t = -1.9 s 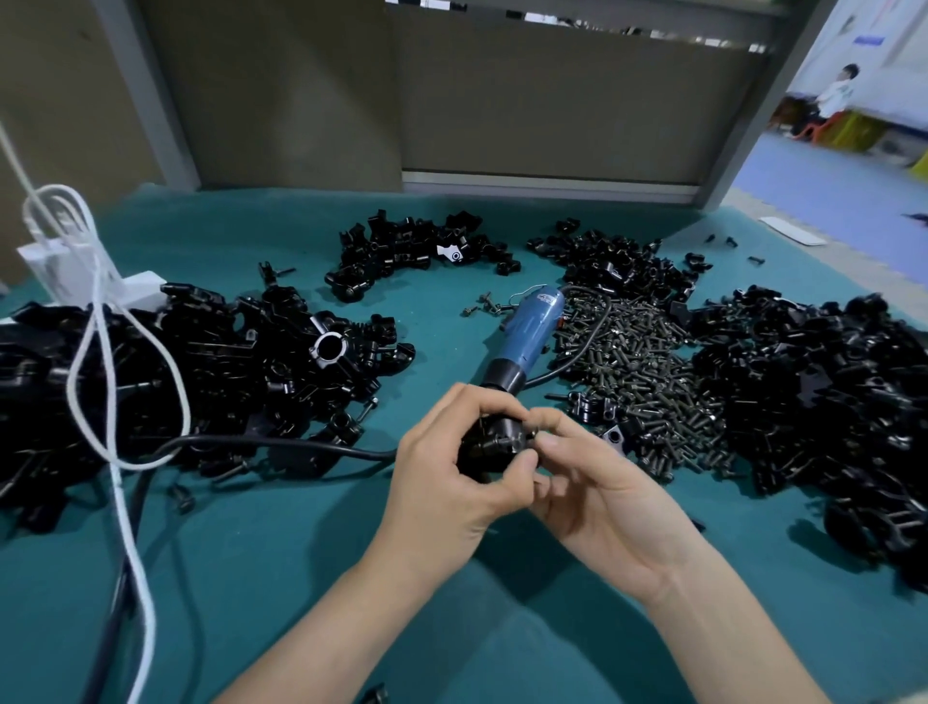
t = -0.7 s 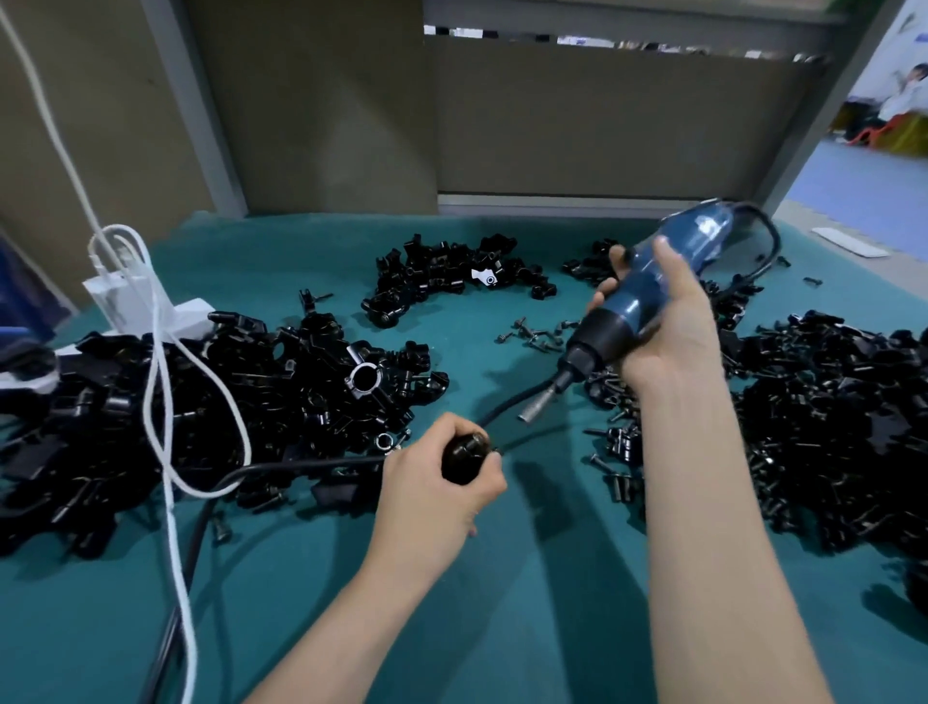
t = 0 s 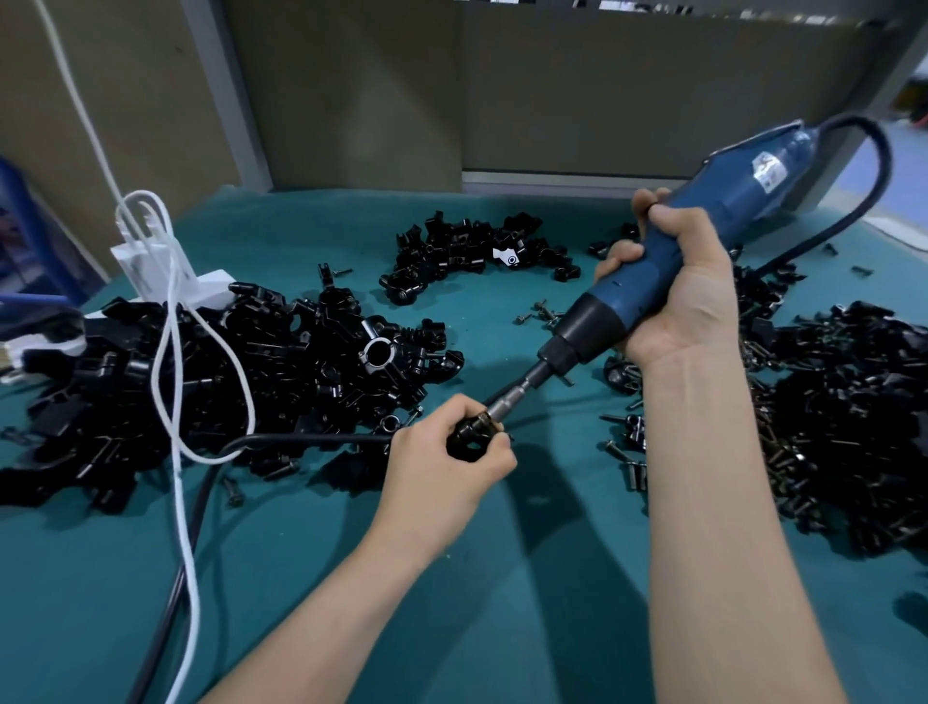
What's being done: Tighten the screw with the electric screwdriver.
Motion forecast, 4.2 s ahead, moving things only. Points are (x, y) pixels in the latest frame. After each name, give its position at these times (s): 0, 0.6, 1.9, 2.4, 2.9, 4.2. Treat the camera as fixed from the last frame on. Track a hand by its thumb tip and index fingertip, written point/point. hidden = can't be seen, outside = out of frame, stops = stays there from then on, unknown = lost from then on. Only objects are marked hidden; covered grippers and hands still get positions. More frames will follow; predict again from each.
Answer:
blue electric screwdriver: (660, 264) (667, 256) (646, 260) (647, 257) (683, 251) (672, 245)
black clamp assembly with screws: (471, 437) (484, 448) (481, 448) (494, 458) (502, 514) (484, 467)
left hand: (507, 439)/(499, 443) (521, 451)/(522, 455) (519, 452)/(513, 452) (527, 450)/(523, 461) (524, 488)/(536, 508) (499, 443)/(496, 459)
right hand: (634, 211)/(657, 208) (645, 204)/(661, 188) (617, 218)/(632, 202) (624, 210)/(634, 191) (688, 199)/(658, 143) (646, 202)/(649, 178)

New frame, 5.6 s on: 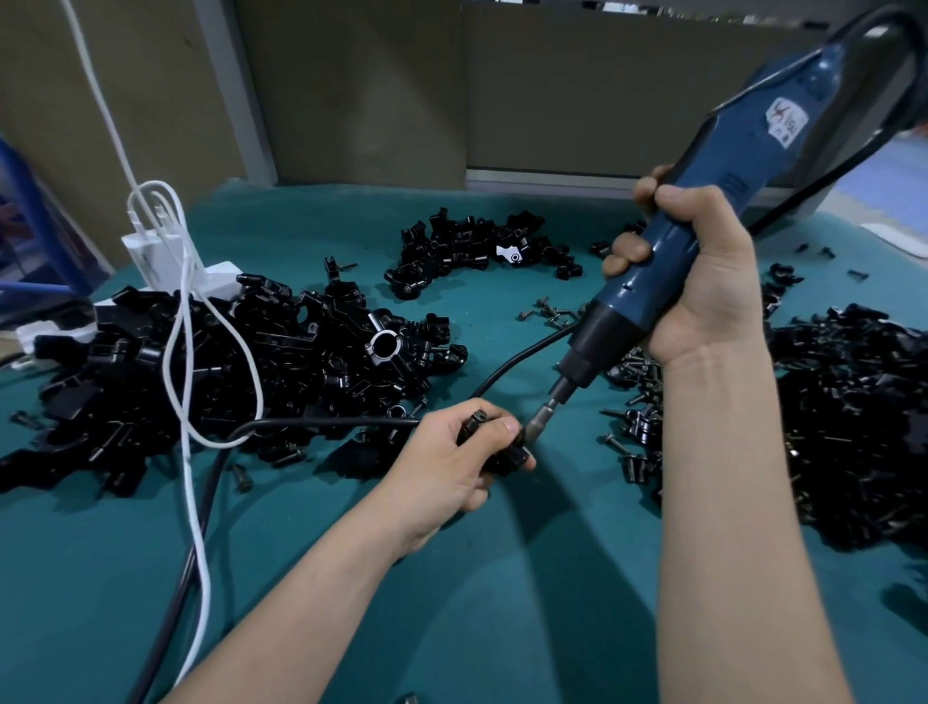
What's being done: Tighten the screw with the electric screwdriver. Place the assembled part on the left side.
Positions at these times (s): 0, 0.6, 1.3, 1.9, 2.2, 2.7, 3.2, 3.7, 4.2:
blue electric screwdriver: (674, 244) (670, 244) (660, 246) (666, 274) (679, 283) (601, 346) (535, 384) (540, 386) (514, 397)
black clamp assembly with screws: (497, 447) (493, 446) (491, 446) (491, 472) (484, 459) (468, 401) (457, 372) (322, 310) hidden
left hand: (508, 422)/(514, 439) (504, 419)/(514, 439) (499, 419)/(512, 437) (527, 430)/(537, 455) (510, 435)/(526, 431) (492, 411)/(499, 363) (487, 379)/(489, 333) (338, 314)/(333, 284) (404, 288)/(420, 286)
right hand: (643, 197)/(652, 183) (641, 200)/(648, 184) (633, 203)/(641, 193) (683, 207)/(660, 188) (695, 209)/(660, 200) (630, 262)/(578, 283) (534, 300)/(538, 283) (542, 305)/(546, 285) (504, 329)/(510, 284)

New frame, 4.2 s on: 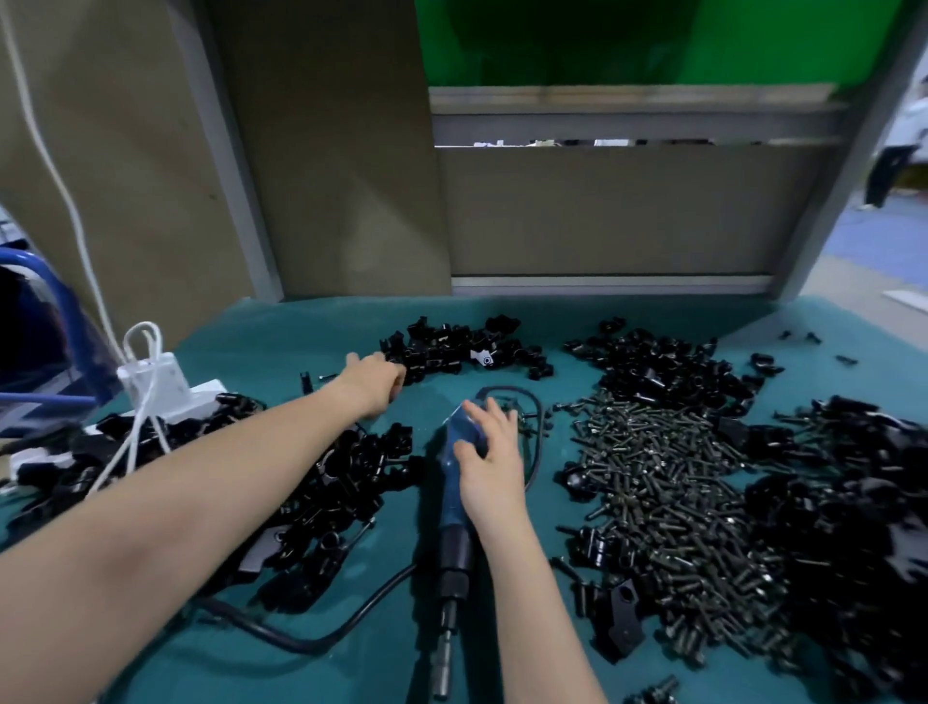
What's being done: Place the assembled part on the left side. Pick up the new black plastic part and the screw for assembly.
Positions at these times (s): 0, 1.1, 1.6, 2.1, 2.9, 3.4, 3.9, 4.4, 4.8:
black plastic clamp body: (393, 383) (406, 386) (476, 384) (566, 382) (534, 555) (533, 553) (556, 596) (575, 632) (603, 620)
black plastic clamp cap: hidden hidden (650, 378) (591, 364) (589, 566) (561, 565) (573, 581) (588, 621) (589, 624)
left hand: (377, 396)/(393, 393) (424, 387)/(402, 380) (637, 370)/(654, 354) (604, 333)/(598, 352) (535, 552)/(554, 518) (542, 585)/(552, 510) (579, 635)/(573, 534) (605, 668)/(607, 589) (602, 655)/(605, 592)
right hand: (460, 439)/(466, 393) (495, 444)/(488, 409) unknown

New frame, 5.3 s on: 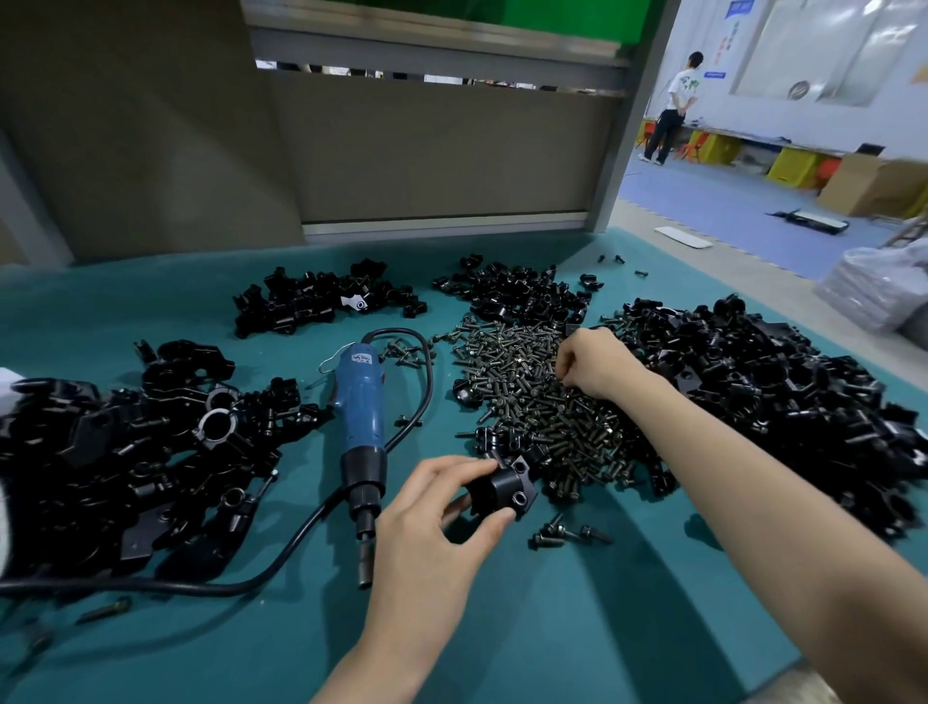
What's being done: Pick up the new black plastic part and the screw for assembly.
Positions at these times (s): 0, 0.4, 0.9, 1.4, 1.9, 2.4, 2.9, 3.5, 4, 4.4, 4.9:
small metal screw: hidden hidden hidden (587, 379) (573, 382) (488, 459) (475, 461) (492, 469) (487, 463) hidden hidden
small metal screw: hidden hidden hidden hidden hidden hidden hidden hidden (534, 370) (519, 473) (518, 478)
left hand: (509, 513)/(505, 466) (510, 516)/(493, 459) (511, 517)/(499, 464) (512, 515)/(504, 468) (513, 517)/(497, 467) (518, 519)/(486, 458) (507, 515)/(484, 448) (512, 520)/(496, 464) (509, 511)/(493, 463) (508, 512)/(489, 464) (510, 515)/(497, 466)
right hand: (575, 376)/(561, 380) (584, 385)/(554, 380) (589, 384)/(570, 387) (590, 410)/(579, 393) (569, 391)/(563, 391) (487, 450)/(494, 442) (459, 443)/(487, 453) (581, 368)/(551, 367) (536, 382)/(530, 364) (521, 485)/(522, 471) (515, 485)/(515, 466)

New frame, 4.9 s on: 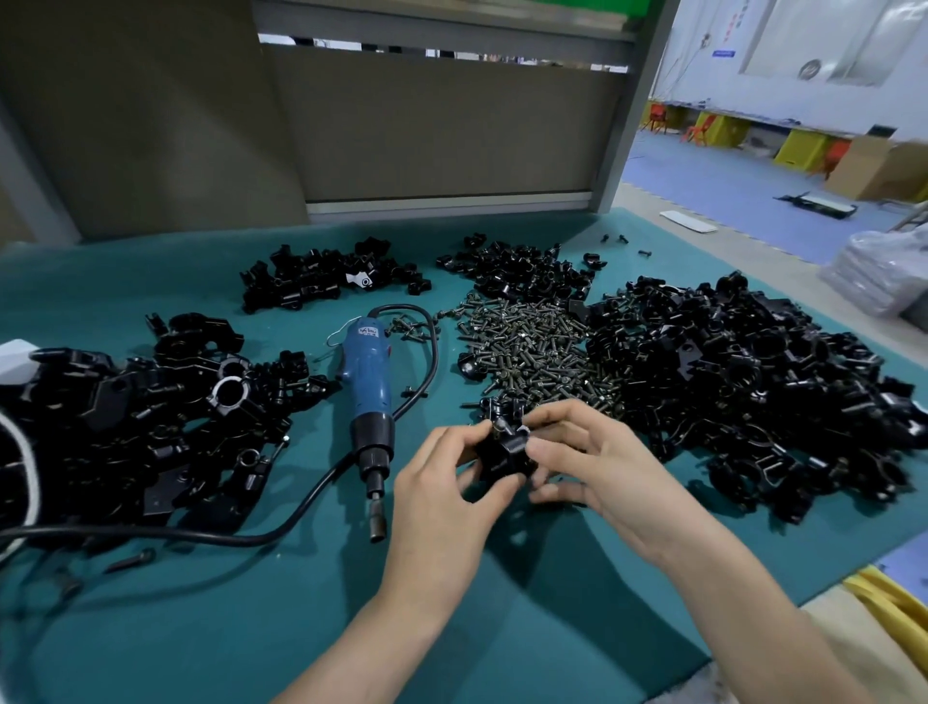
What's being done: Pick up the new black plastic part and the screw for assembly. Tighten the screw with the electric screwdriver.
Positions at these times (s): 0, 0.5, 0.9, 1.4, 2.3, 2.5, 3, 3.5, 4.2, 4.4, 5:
blue electric screwdriver: (371, 406) (371, 406) (371, 406) (371, 406) (462, 283) (460, 275) (454, 258) (444, 252) (433, 253) (427, 253) (420, 252)
black plastic clamp body: (508, 449) (486, 429) (371, 418) (292, 406) (329, 428) (331, 438) (330, 435) (331, 436) (331, 439) (329, 437) (323, 436)
black plastic clamp cap: (499, 456) (478, 407) (362, 404) (278, 394) (320, 428) (322, 436) (323, 433) (323, 434) (323, 435) (321, 433) (314, 433)
left hand: (516, 476)/(504, 428) (526, 444)/(462, 359) (421, 392)/(420, 384) (301, 379)/(339, 394) (374, 425)/(354, 418) (374, 439)/(360, 428) (372, 435)/(353, 429) (371, 433)/(354, 433) (370, 433)/(346, 435) (369, 430)/(346, 433) (360, 428)/(342, 433)
right hand: (521, 446)/(521, 429) (486, 385)/(467, 404) (379, 376)/(346, 385) (359, 345)/(410, 346) (484, 216)/(469, 227) (485, 208)/(471, 217) (478, 198)/(465, 208) (469, 196)/(460, 205) (455, 198)/(452, 206) (452, 198)/(448, 207) (441, 197)/(432, 207)

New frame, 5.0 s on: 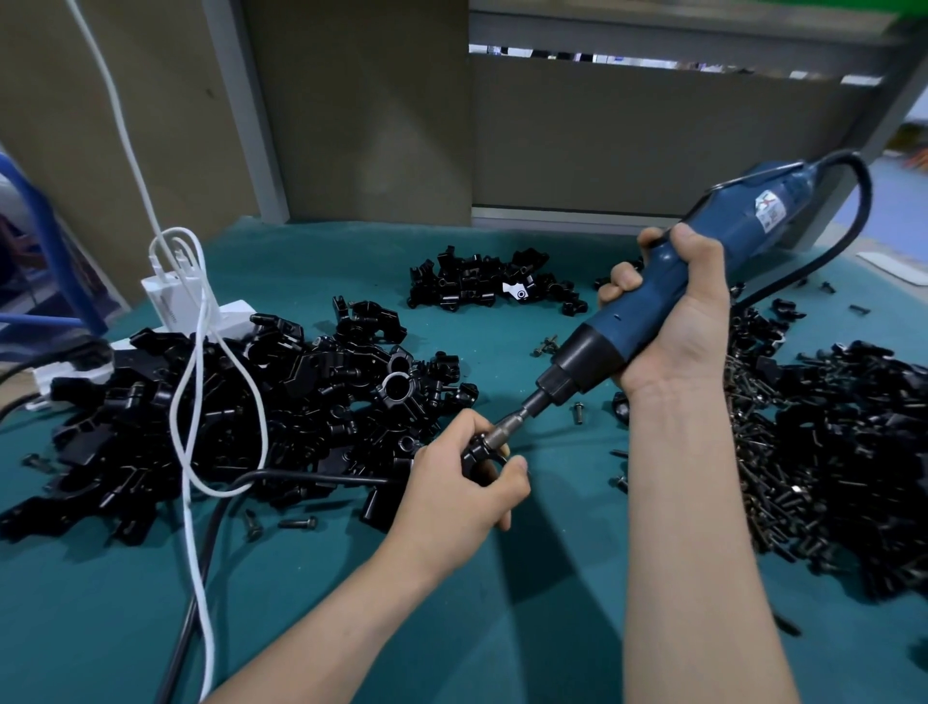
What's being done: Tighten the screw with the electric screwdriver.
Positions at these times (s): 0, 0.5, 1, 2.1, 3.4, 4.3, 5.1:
blue electric screwdriver: (650, 298) (680, 310) (689, 310) (666, 308) (661, 310) (789, 344) (700, 302)
black plastic clamp body: (481, 459) (490, 463) (484, 460) (479, 460) (509, 509) hidden (500, 470)
black plastic clamp cap: (474, 453) (483, 457) (467, 438) (461, 439) (495, 497) hidden (493, 458)
left hand: (522, 461)/(499, 459) (529, 465)/(513, 465) (508, 430)/(498, 448) (501, 420)/(496, 456) (548, 464)/(562, 526) unknown
right hand: (661, 230)/(654, 242) (704, 229)/(695, 239) (701, 226)/(694, 237) (680, 225)/(671, 238) (706, 206)/(665, 175) (841, 244)/(802, 209) (703, 217)/(705, 228)

